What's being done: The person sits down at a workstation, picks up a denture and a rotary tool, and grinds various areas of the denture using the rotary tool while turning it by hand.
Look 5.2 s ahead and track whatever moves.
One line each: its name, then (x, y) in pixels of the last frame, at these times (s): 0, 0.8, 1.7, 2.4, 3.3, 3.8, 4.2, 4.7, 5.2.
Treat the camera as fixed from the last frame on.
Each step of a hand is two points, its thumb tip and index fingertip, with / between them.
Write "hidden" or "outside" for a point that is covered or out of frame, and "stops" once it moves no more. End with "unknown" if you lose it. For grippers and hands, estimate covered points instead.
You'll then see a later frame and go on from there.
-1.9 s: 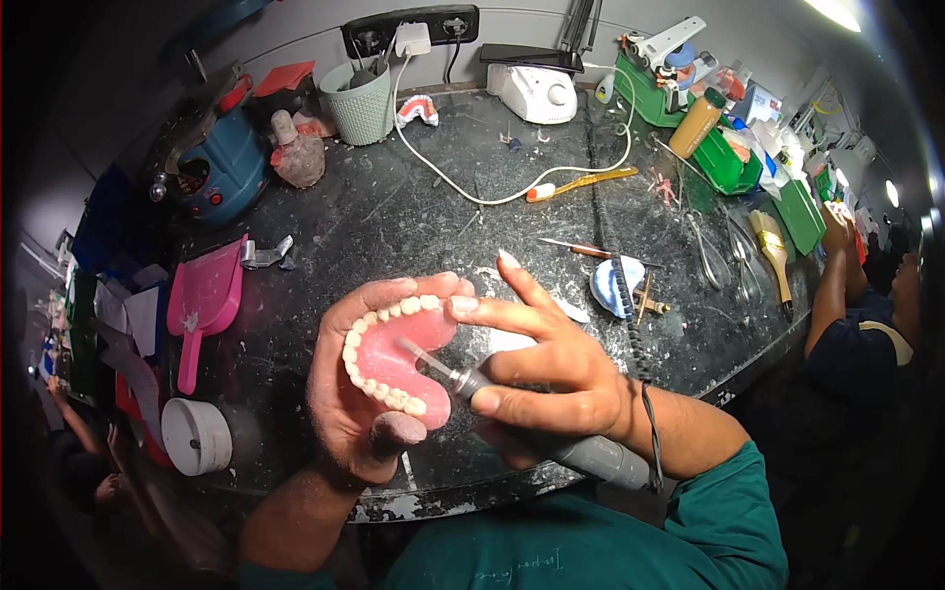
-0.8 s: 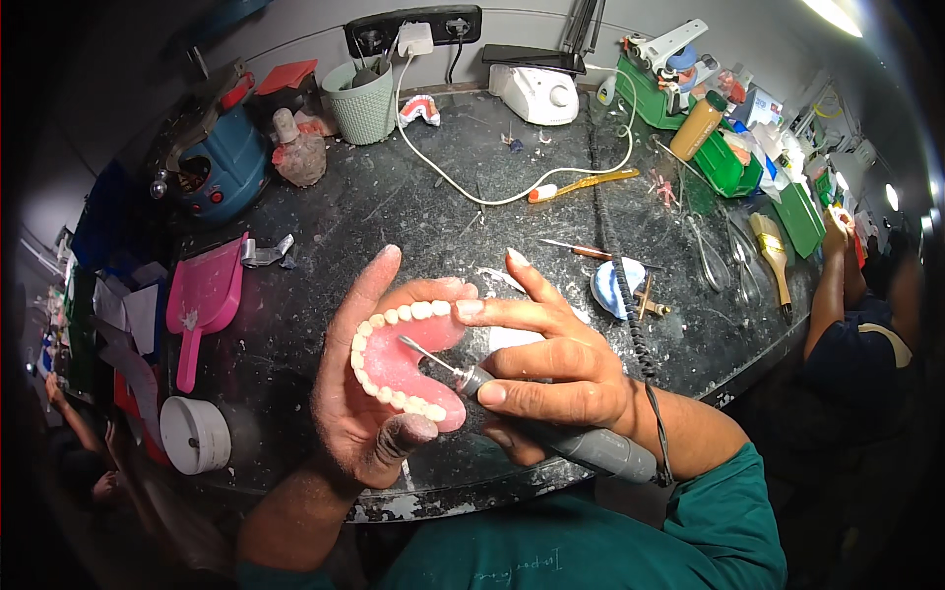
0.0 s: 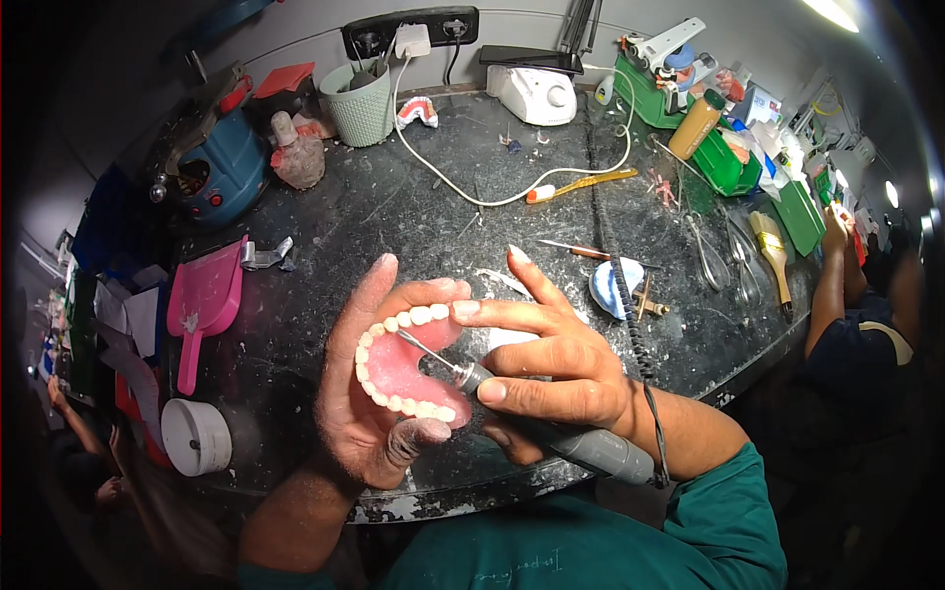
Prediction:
pink denture with white teeth: (399, 363) hidden hidden (393, 356) (390, 356) (381, 345) (382, 343) stops
right hand: (476, 417)/(474, 394) (479, 421)/(470, 394) (482, 425)/(477, 390) (480, 412)/(475, 388) (477, 411)/(474, 388) (479, 412)/(464, 397) (481, 410)/(470, 392) (481, 401)/(468, 396) (491, 389)/(490, 392)

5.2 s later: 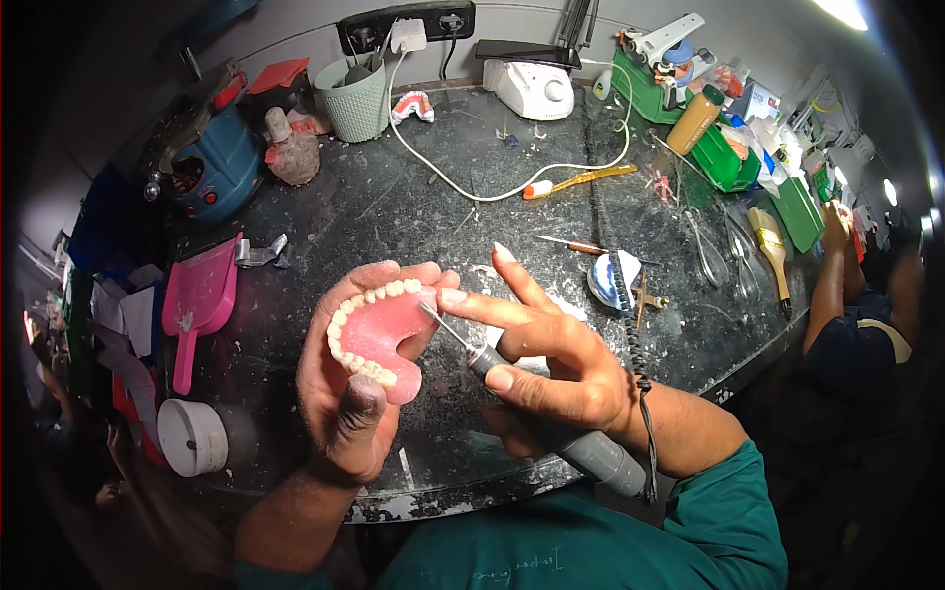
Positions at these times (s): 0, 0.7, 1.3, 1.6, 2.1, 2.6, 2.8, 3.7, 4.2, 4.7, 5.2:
pink denture with white teeth: (374, 336) (372, 337) (376, 338) (378, 336) (376, 340) (377, 344) (377, 353) (389, 344) (401, 347) (413, 327) (428, 327)
gray rotary tool handpiece: (554, 423) (545, 438) (538, 443) (541, 441) (539, 443) (549, 439) (546, 440) (577, 395) (539, 355) (529, 359) (549, 339)
left hand: (365, 394)/(380, 256) (365, 403)/(379, 257) (338, 387)/(382, 262) (341, 386)/(379, 259) (348, 396)/(378, 262) (370, 414)/(378, 260) (383, 419)/(380, 262) (389, 391)/(388, 248) (423, 334)/(393, 242) (406, 317)/(384, 285) (320, 258)/(366, 280)
right hand: (487, 387)/(486, 391) (480, 402)/(482, 411) (472, 412)/(474, 415) (471, 405)/(486, 418) (477, 406)/(479, 415) (478, 403)/(487, 415) (478, 406)/(480, 414) (499, 415)/(504, 365) (453, 345)/(467, 303) (449, 356)/(467, 310) (471, 320)/(493, 283)

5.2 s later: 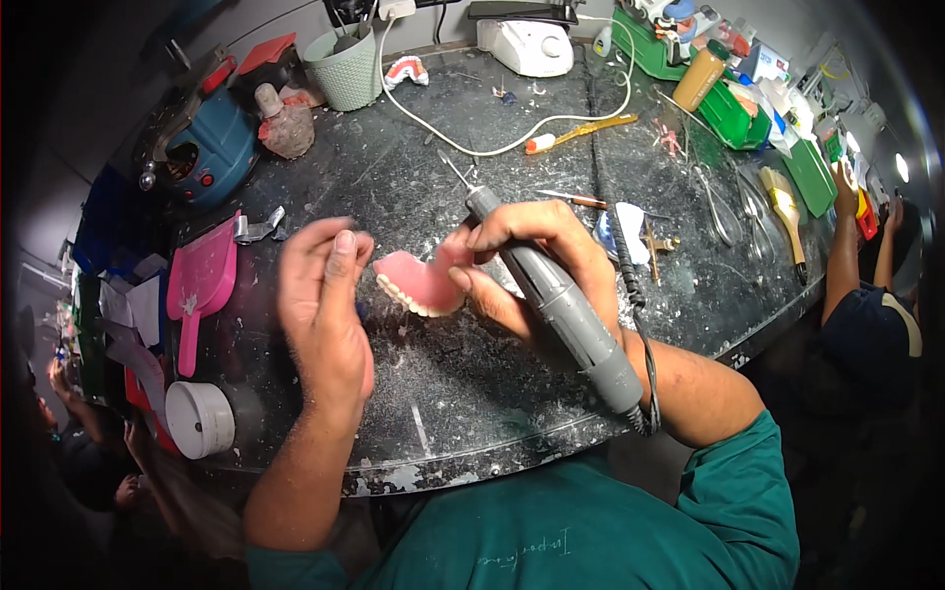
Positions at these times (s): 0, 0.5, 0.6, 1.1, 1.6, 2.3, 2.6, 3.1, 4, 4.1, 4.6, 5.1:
pink denture with white teeth: (421, 285) (437, 253) (413, 243) (397, 232) (396, 236) (404, 240) (400, 241) (398, 241) (391, 236) (396, 235) (403, 232) (406, 232)
gray rotary tool handpiece: (551, 294) (581, 276) (604, 285) (528, 359) (528, 368) (529, 357) (523, 373) (526, 373) (540, 379) (551, 364) (541, 360) (543, 355)
left hand: (310, 224)/(360, 242) (391, 282)/(378, 231) (382, 283)/(363, 235) (389, 292)/(355, 262) (400, 300)/(364, 270) (404, 298)/(370, 277) (398, 306)/(369, 284) (397, 305)/(369, 285) (399, 300)/(363, 274) (398, 301)/(363, 270) (396, 297)/(361, 262) (397, 297)/(365, 263)
right hand: (467, 277)/(486, 234) (484, 247)/(519, 192) (495, 268)/(521, 199) (458, 347)/(444, 301) (458, 354)/(443, 309) (453, 346)/(437, 296) (453, 359)/(435, 317) (452, 371)/(428, 320) (455, 360)/(441, 320) (462, 350)/(453, 311) (468, 356)/(444, 311) (462, 344)/(451, 301)

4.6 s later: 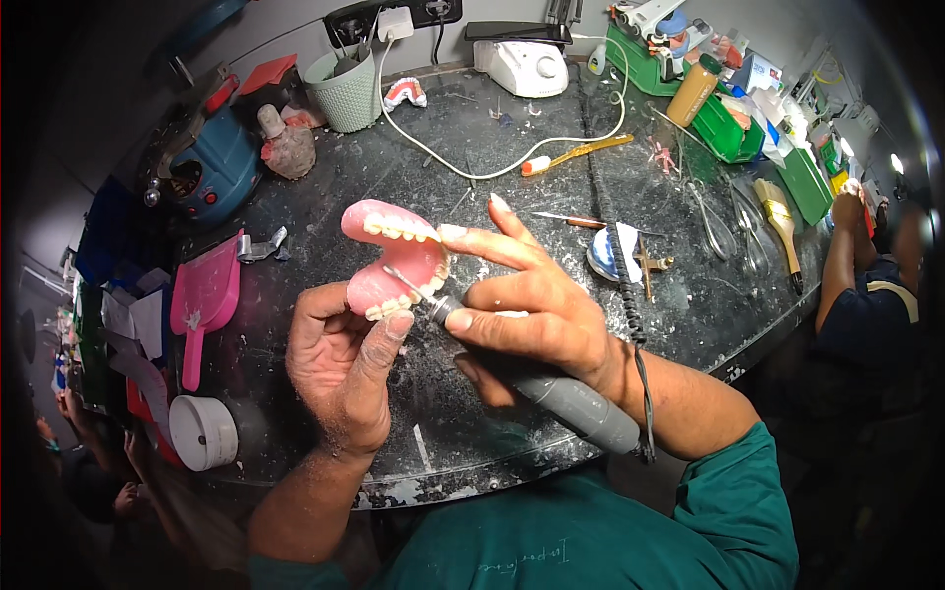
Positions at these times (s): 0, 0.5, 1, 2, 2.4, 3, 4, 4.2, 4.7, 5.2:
pink denture with white teeth: (402, 257) (404, 257) (376, 250) (394, 274) (385, 273) (383, 274) (380, 275) stops
gray rotary tool handpiece: (533, 378) (535, 374) (562, 338) (584, 352) (514, 391) (524, 391) (522, 399) (523, 399) (523, 403) (518, 409)
left hand: (396, 319)/(362, 286) (397, 319)/(366, 286) (393, 307)/(363, 290) (375, 308)/(344, 283) (368, 308)/(341, 289) (366, 310)/(341, 286) (362, 308)/(340, 296) (364, 312)/(336, 294) (372, 304)/(338, 295) (371, 302)/(336, 294)
right hand: (464, 374)/(441, 333) (458, 363)/(447, 324) (472, 363)/(462, 314) (497, 363)/(494, 288) (442, 373)/(429, 335) (446, 380)/(437, 347) (445, 396)/(428, 363) (448, 395)/(427, 365) (445, 400)/(426, 372) (445, 399)/(423, 373)

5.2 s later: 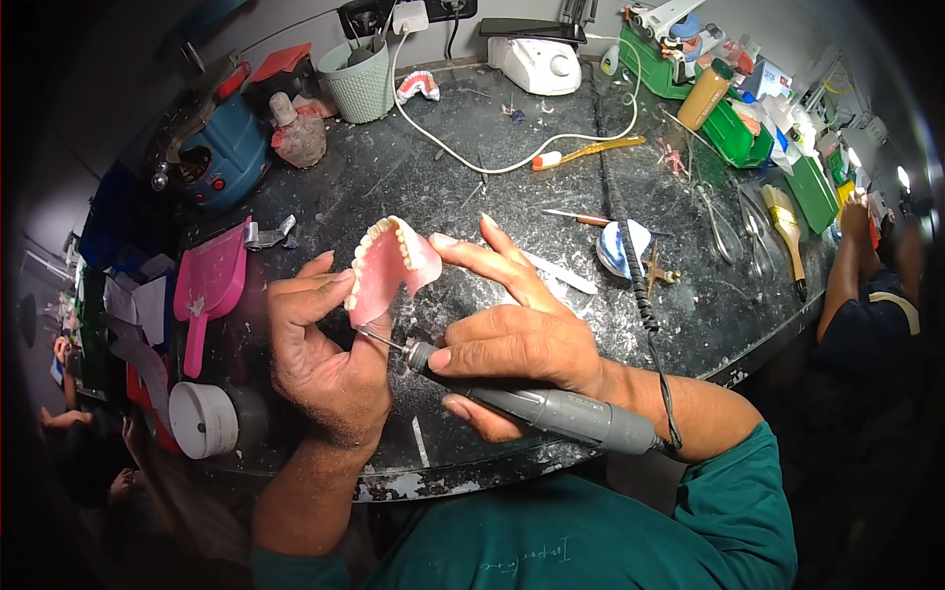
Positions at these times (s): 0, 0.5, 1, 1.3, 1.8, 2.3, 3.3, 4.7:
gray rotary tool handpiece: (529, 403) (533, 397) (531, 403) (542, 382) (542, 381) (542, 379) (543, 381) (589, 373)
right hand: (454, 391)/(436, 363) (455, 391)/(439, 361) (457, 387)/(438, 359) (461, 374)/(452, 341) unknown

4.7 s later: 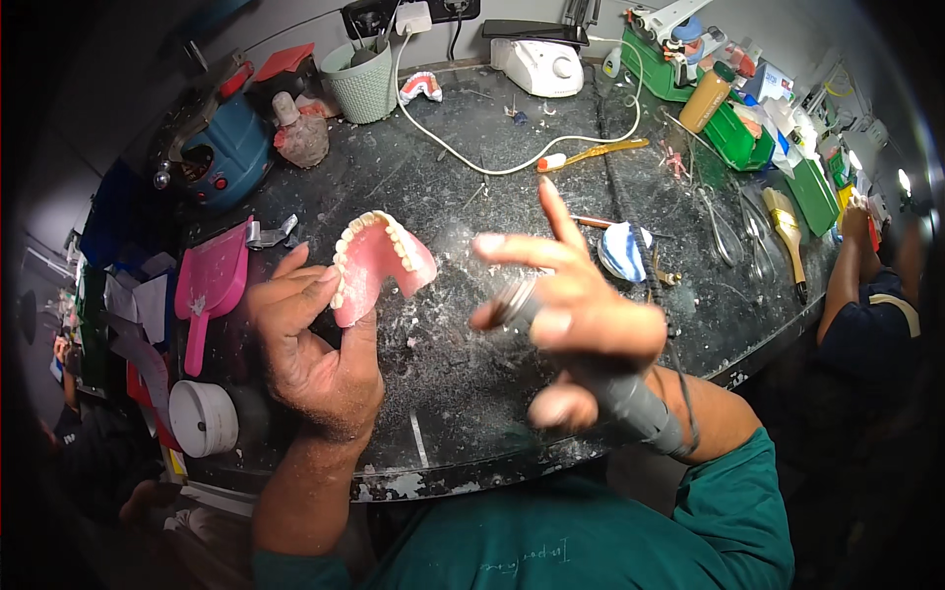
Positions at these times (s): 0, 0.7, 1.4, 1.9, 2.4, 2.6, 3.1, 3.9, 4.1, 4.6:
pink denture with white teeth: (375, 260) (409, 281) (400, 303) (379, 305) stops
gray rotary tool handpiece: (591, 372) (564, 325) (562, 318) (558, 389) (533, 401) (533, 404) (531, 405) (536, 411) (532, 406) (542, 412)
left hand: (371, 285)/(335, 275) (399, 312)/(349, 290) (432, 354)/(344, 243) (429, 356)/(345, 255) (420, 341)/(341, 263) (420, 344)/(342, 265) (412, 343)/(342, 268) (412, 357)/(338, 270) stops
right hand: (507, 411)/(508, 320) (461, 333)/(487, 258) (472, 315)/(463, 258) (475, 378)/(466, 326) (477, 382)/(453, 352) (477, 376)/(452, 361) (479, 377)/(451, 363) (477, 375)/(453, 368) (479, 373)/(455, 367) (481, 370)/(470, 374)

